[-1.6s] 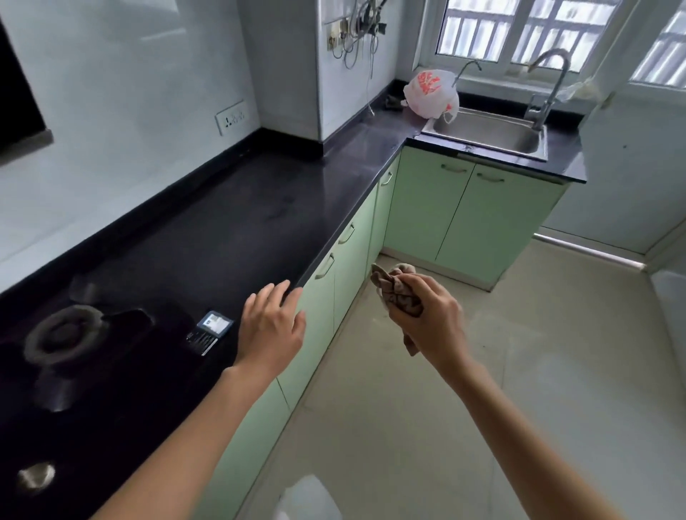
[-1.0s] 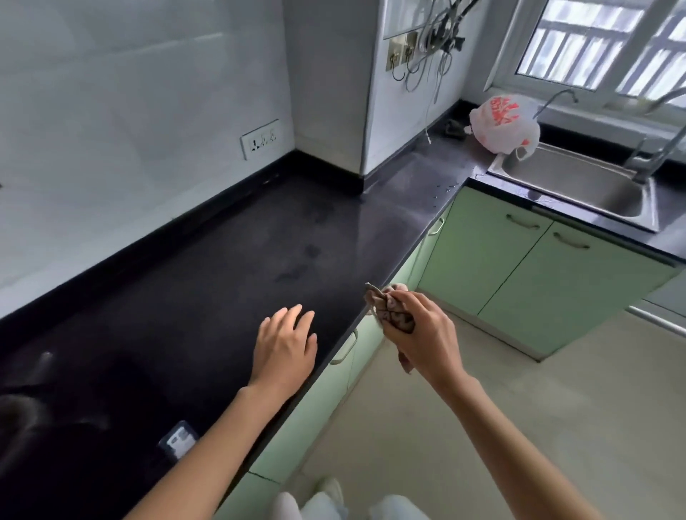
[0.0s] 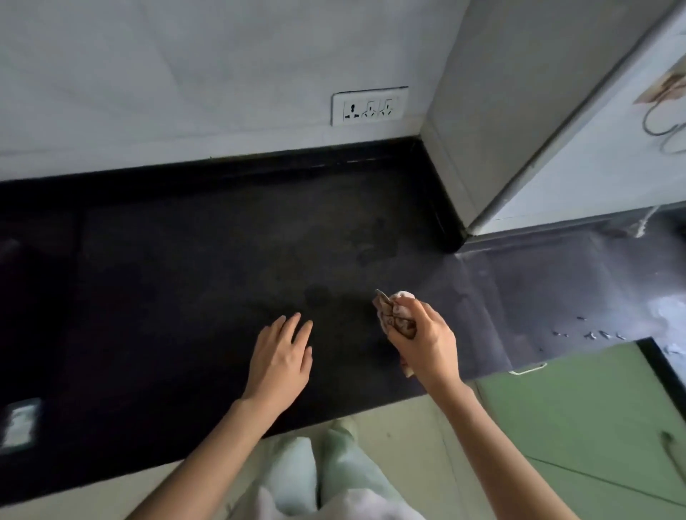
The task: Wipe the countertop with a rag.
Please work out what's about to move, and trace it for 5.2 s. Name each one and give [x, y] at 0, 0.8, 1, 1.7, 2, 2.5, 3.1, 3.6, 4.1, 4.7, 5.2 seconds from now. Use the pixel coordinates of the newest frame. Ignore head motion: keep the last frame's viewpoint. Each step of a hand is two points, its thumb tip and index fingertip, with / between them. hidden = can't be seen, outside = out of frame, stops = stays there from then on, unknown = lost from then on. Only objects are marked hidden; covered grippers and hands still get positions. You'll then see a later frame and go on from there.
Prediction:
patterned beige rag: [396, 315] [425, 251] [397, 225] [364, 223] [411, 248] [406, 264] [391, 241] [350, 236] [397, 258] [403, 297] [435, 283]
left hand: [302, 353]/[302, 326] [355, 323]/[353, 297] stops
right hand: [385, 326]/[396, 302] [416, 262]/[426, 240] [385, 237]/[392, 218] [357, 244]/[355, 221] [404, 261]/[403, 241] [404, 283]/[400, 258] [390, 259]/[385, 235] [353, 258]/[345, 235] [394, 283]/[389, 257] [405, 326]/[399, 299] [428, 307]/[427, 282]

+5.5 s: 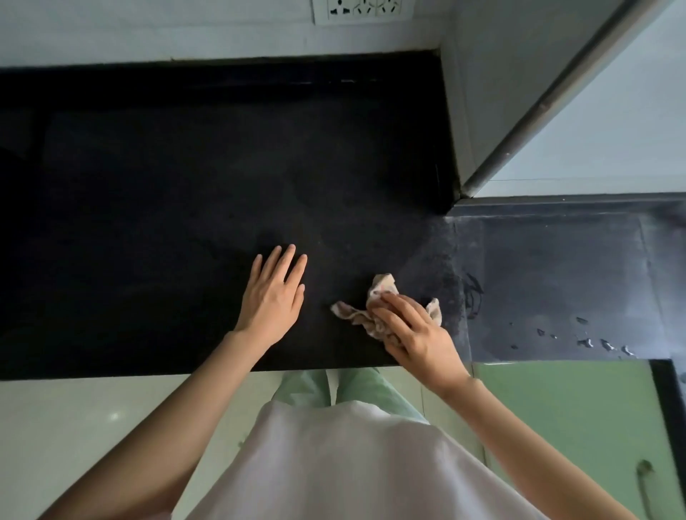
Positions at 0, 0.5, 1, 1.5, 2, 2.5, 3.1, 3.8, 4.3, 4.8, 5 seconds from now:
patterned beige rag: [382, 308] [311, 275] [302, 213] [340, 244] [279, 285] [226, 222] [264, 240] [274, 318] [402, 303] [342, 267] [286, 285]
left hand: [298, 287]/[298, 257] [242, 323]/[231, 294] [219, 334]/[210, 305] [216, 337]/[211, 304] [215, 337]/[212, 305] [214, 335]/[213, 304] [212, 335]/[213, 307] stops
right hand: [384, 333]/[376, 308] [319, 307]/[306, 276] [290, 237]/[291, 214] [326, 259]/[341, 238] [279, 307]/[274, 279] [229, 250]/[217, 223] [265, 269]/[255, 242] [274, 348]/[269, 318] [381, 321]/[390, 299] [330, 287]/[336, 263] [283, 314]/[275, 287]

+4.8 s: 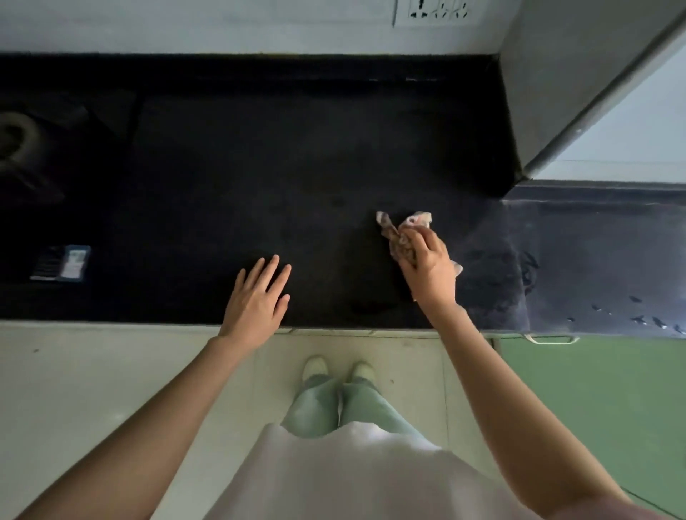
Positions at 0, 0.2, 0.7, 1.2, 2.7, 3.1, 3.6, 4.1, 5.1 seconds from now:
patterned beige rag: [411, 237] [358, 250] [363, 217] [273, 301] [256, 230] [194, 249] [192, 193] [202, 230] [120, 295]
left hand: [283, 298]/[283, 269] [283, 298]/[282, 270] [272, 295]/[270, 266] [164, 309]/[169, 284] [167, 312]/[171, 283] [163, 307]/[171, 285] [168, 313]/[171, 285] [97, 318]/[108, 299] [89, 328]/[102, 307]
right hand: [397, 255]/[404, 234] [352, 277]/[348, 251] [351, 234]/[357, 215] [271, 323]/[268, 296] [262, 249]/[255, 224] [196, 274]/[185, 251] [188, 212]/[183, 189] [203, 250]/[197, 224] [130, 316]/[113, 297]

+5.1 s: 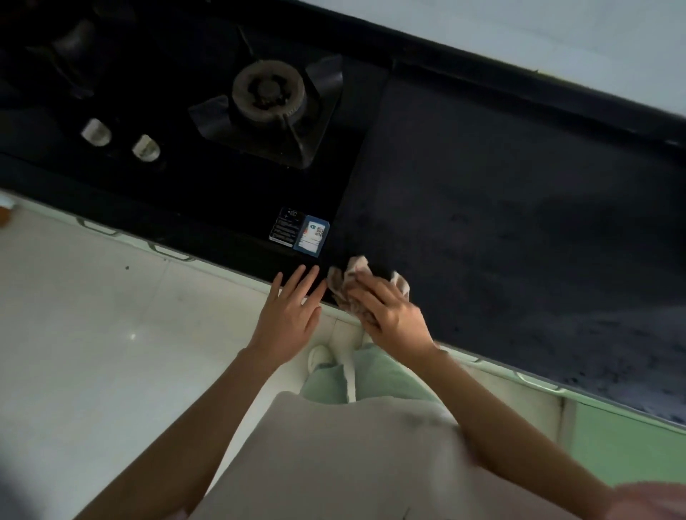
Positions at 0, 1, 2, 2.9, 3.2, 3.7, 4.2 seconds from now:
patterned beige rag: [358, 286] [404, 161] [391, 163] [429, 103] [432, 123] [472, 99] [444, 144]
left hand: [315, 307]/[319, 286] [324, 300]/[319, 285] [395, 234]/[390, 213] stops
right hand: [363, 310]/[352, 287] [401, 177]/[401, 151] [399, 188]/[387, 166] [429, 115]/[427, 94] [433, 145]/[428, 121] [472, 116]/[474, 92] [444, 164]/[443, 141]

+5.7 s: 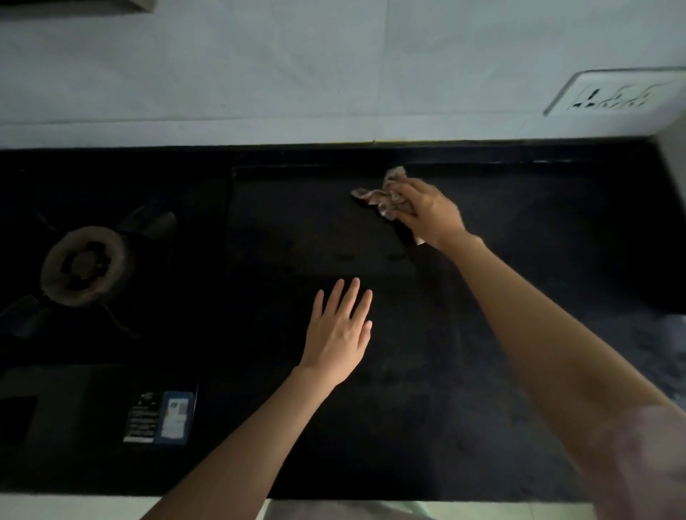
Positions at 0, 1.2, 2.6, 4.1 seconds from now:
patterned beige rag: [391, 196] [432, 245] [456, 214] [546, 191]
left hand: [366, 324]/[362, 296] [367, 324]/[365, 295] [453, 319]/[449, 291] [485, 321]/[484, 291]
right hand: [397, 215]/[394, 189] [425, 269]/[430, 242] [460, 239]/[458, 218] [548, 210]/[552, 187]

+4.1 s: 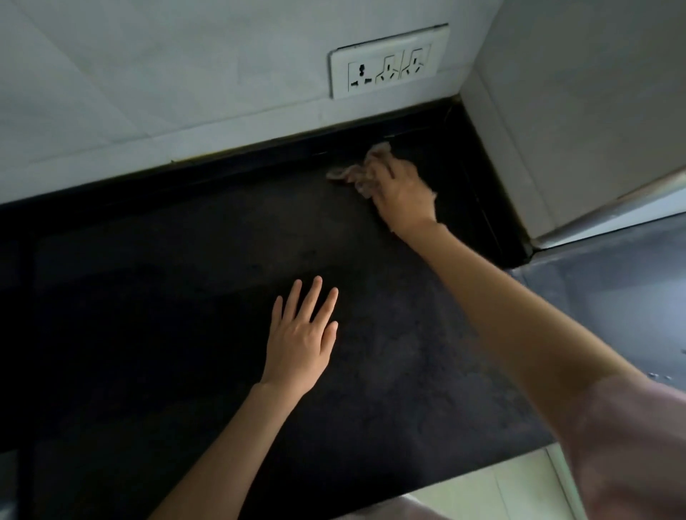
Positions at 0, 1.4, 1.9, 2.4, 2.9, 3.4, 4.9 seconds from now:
patterned beige rag: [371, 173] [466, 272] [532, 333] [440, 296] [430, 352] [354, 413] [418, 383]
left hand: [331, 324]/[330, 292] [329, 326]/[329, 292] [330, 325]/[328, 292] [332, 324]/[331, 288] [332, 325]/[331, 289] [303, 385]/[312, 348] [292, 440]/[305, 399]
right hand: [377, 192]/[378, 167] [461, 298]/[465, 269] [515, 360]/[531, 330] [435, 327]/[443, 298] [430, 385]/[434, 356] [350, 440]/[354, 413] [417, 411]/[422, 383]

